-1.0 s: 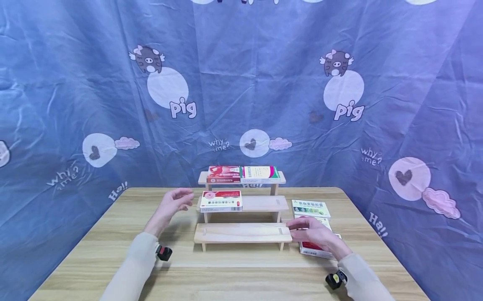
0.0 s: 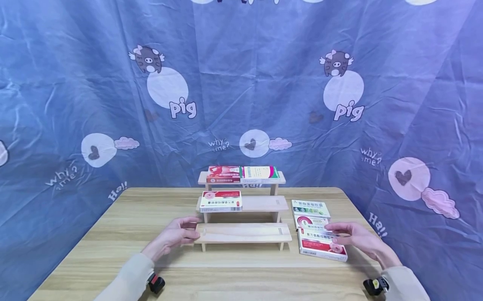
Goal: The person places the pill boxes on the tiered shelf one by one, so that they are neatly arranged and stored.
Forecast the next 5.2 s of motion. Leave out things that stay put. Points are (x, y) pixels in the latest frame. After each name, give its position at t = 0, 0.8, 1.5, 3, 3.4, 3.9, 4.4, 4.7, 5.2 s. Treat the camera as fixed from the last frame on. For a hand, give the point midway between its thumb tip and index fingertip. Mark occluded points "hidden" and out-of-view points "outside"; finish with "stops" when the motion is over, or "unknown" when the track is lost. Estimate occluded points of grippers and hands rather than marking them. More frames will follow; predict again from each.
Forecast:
red and white pill box with pink circle: (322, 245) (320, 246) (319, 244) (295, 216) (286, 209) (276, 206) (270, 204) (268, 202) (265, 201)
right hand: (336, 236) (342, 252) (341, 250) (319, 219) (308, 215) (296, 210) (290, 207) (288, 205) (285, 203)

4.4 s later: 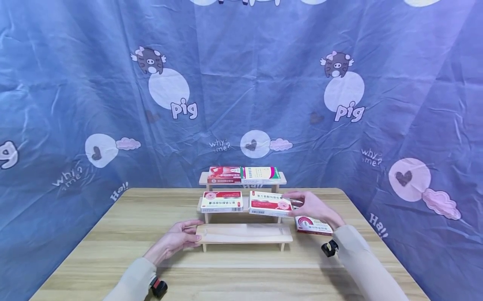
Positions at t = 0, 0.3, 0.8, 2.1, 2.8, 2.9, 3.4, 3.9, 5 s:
right hand: (290, 207) (288, 205) (286, 204) (290, 203) (310, 213) (314, 215) (325, 223) (329, 230) (325, 237)

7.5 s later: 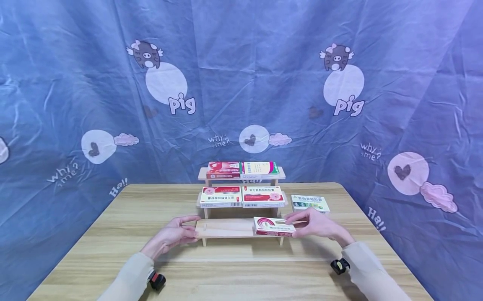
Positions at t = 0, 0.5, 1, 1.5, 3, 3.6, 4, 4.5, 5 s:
white pill box with maroon arcs: (274, 227) (260, 226) (245, 226) (238, 226) (221, 225) stops
right hand: (295, 232) (279, 233) (264, 233) (255, 233) (237, 232) (243, 227) (254, 228) (270, 227) (291, 224)

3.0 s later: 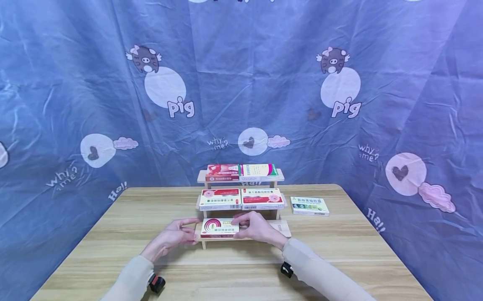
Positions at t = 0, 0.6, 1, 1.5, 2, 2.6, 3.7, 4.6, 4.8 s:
right hand: (236, 234) (243, 229) (253, 230) (270, 228) (291, 226) (306, 218) (324, 209) (320, 213) (319, 216)

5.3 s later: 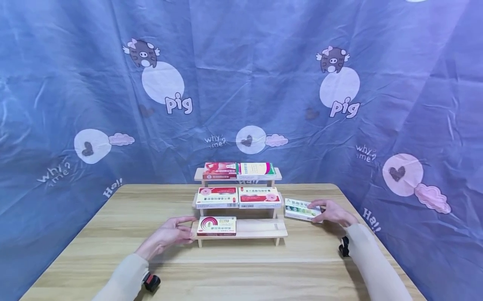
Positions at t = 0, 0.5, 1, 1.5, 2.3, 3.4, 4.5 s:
green and white pill box: (303, 210) (307, 213) (303, 220) (297, 225) (280, 226) (265, 227) (259, 226)
right hand: (316, 218) (323, 221) (323, 228) (317, 234) (298, 234) (282, 233) (275, 231)

